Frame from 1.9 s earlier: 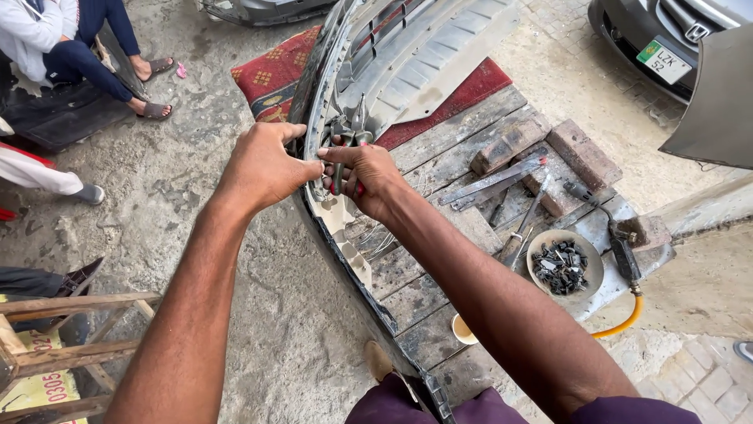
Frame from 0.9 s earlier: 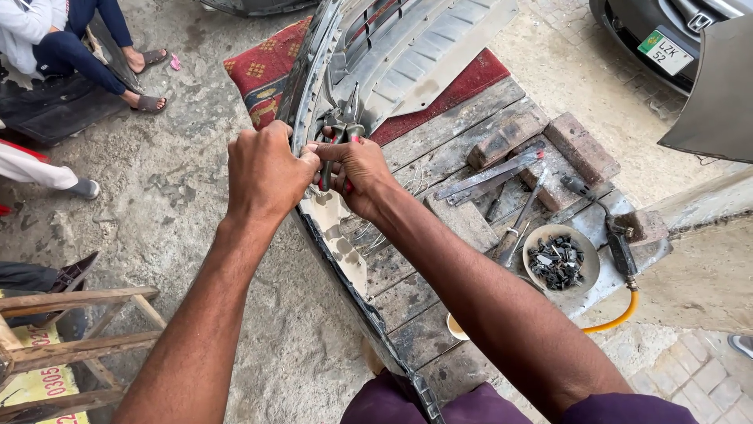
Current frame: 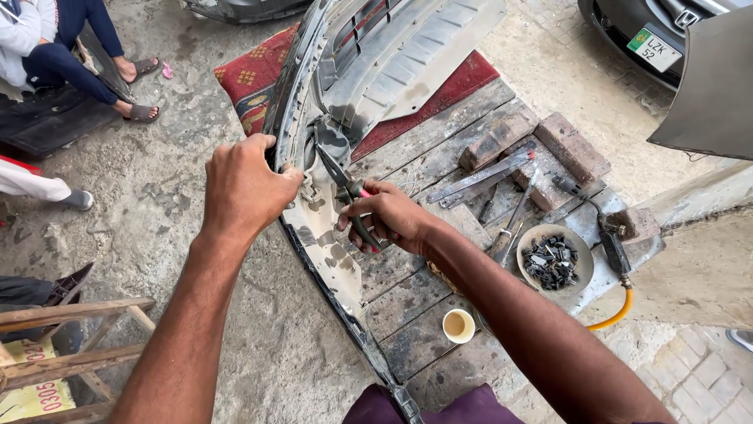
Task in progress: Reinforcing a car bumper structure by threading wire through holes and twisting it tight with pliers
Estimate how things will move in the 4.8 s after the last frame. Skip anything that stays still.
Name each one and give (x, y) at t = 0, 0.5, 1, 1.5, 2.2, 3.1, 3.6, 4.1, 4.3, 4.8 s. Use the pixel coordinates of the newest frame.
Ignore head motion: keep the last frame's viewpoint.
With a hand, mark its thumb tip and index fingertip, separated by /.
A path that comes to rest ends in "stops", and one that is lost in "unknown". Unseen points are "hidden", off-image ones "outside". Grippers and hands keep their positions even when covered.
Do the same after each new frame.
red and black long-nose pliers: (351, 192) (338, 155) (326, 145) stops
right hand: (347, 215)/(344, 208) (322, 171)/(323, 169) (299, 169)/(314, 163) (296, 166)/(317, 160) (298, 167)/(311, 163) (295, 167)/(311, 162) (295, 165)/(317, 164) (293, 163)/(315, 161) (295, 165)/(316, 162) (288, 160)/(312, 154)

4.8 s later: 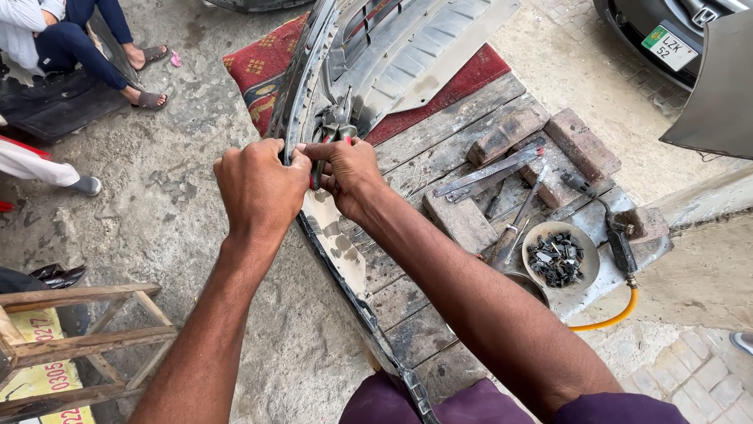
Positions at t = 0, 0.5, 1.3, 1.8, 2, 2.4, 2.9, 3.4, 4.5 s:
red and black long-nose pliers: (337, 133) (336, 137) (570, 178) (580, 183) (577, 183) (568, 181) (569, 177) (581, 182) (580, 168)
dusty grey car bumper: (306, 139) (307, 139) (320, 152) (313, 154) (313, 157) (312, 153) (313, 151) (320, 151) (321, 150)
left hand: (294, 154)/(282, 143) (294, 151)/(283, 142) (295, 155)/(286, 172) (295, 156)/(288, 174) (289, 157)/(283, 177) (298, 155)/(280, 177) (300, 160)/(284, 156) (297, 161)/(287, 150) (295, 162)/(277, 182)
right hand: (298, 147)/(322, 142) (301, 150)/(326, 149) (568, 181)/(563, 181) (584, 187)/(584, 191) (578, 186)/(583, 190) (560, 177)/(581, 196) (573, 178)/(582, 193) (589, 190)/(593, 196) (583, 176)/(595, 181)

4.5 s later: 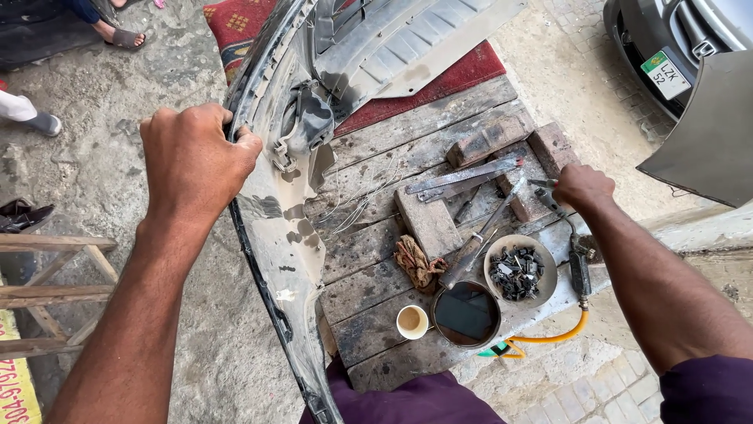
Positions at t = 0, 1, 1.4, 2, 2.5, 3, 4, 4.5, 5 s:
right hand: (555, 192)/(565, 199) (553, 192)/(563, 202) (559, 198)/(564, 199) (546, 192)/(560, 202) (554, 189)/(563, 204) (550, 195)/(559, 195) (543, 191)/(566, 211) (543, 188)/(564, 216) (542, 188)/(563, 217)

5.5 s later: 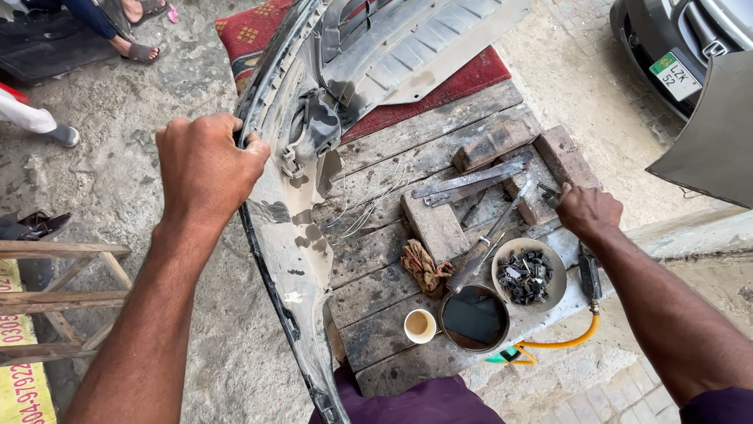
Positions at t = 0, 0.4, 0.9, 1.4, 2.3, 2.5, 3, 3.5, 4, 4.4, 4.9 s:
left hand: (248, 136)/(230, 161) (249, 138)/(229, 159) (248, 143)/(241, 124) (251, 143)/(242, 124) (251, 143)/(244, 124) (251, 144)/(244, 126) (249, 145)/(243, 130) (249, 143)/(243, 128) (249, 138)/(231, 163) stops

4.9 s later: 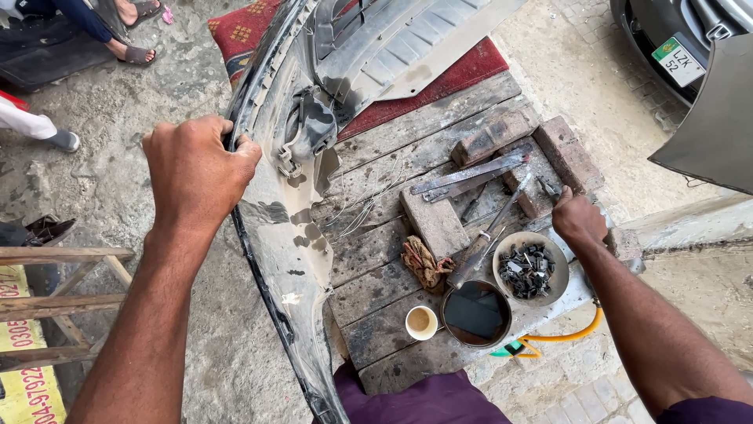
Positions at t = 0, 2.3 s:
red and black long-nose pliers: (555, 196) (272, 190)
left hand: (236, 137)/(223, 163) (235, 145)/(226, 129)
right hand: (563, 187)/(560, 214) (288, 172)/(271, 201)

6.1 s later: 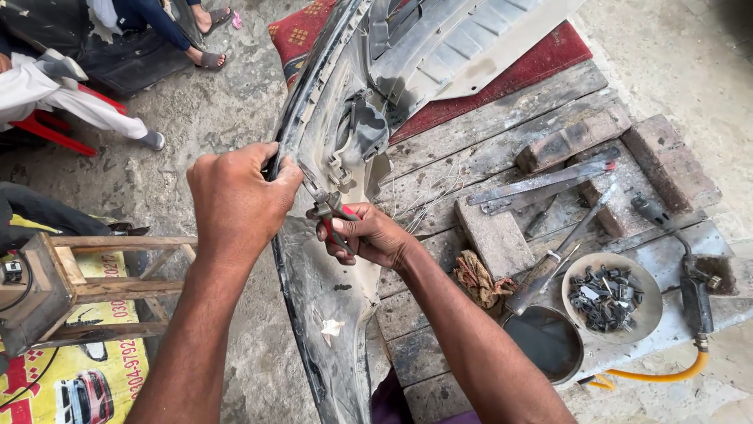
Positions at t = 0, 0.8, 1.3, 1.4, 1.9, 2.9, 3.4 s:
red and black long-nose pliers: (331, 211) (314, 218) (314, 219) (315, 218) (323, 224) (327, 230) (331, 227)
right hand: (331, 225)/(320, 226) (313, 229)/(302, 235) (312, 230)/(300, 235) (313, 231)/(299, 234) (320, 236)/(302, 234) (314, 244)/(310, 259) (316, 240)/(314, 259)

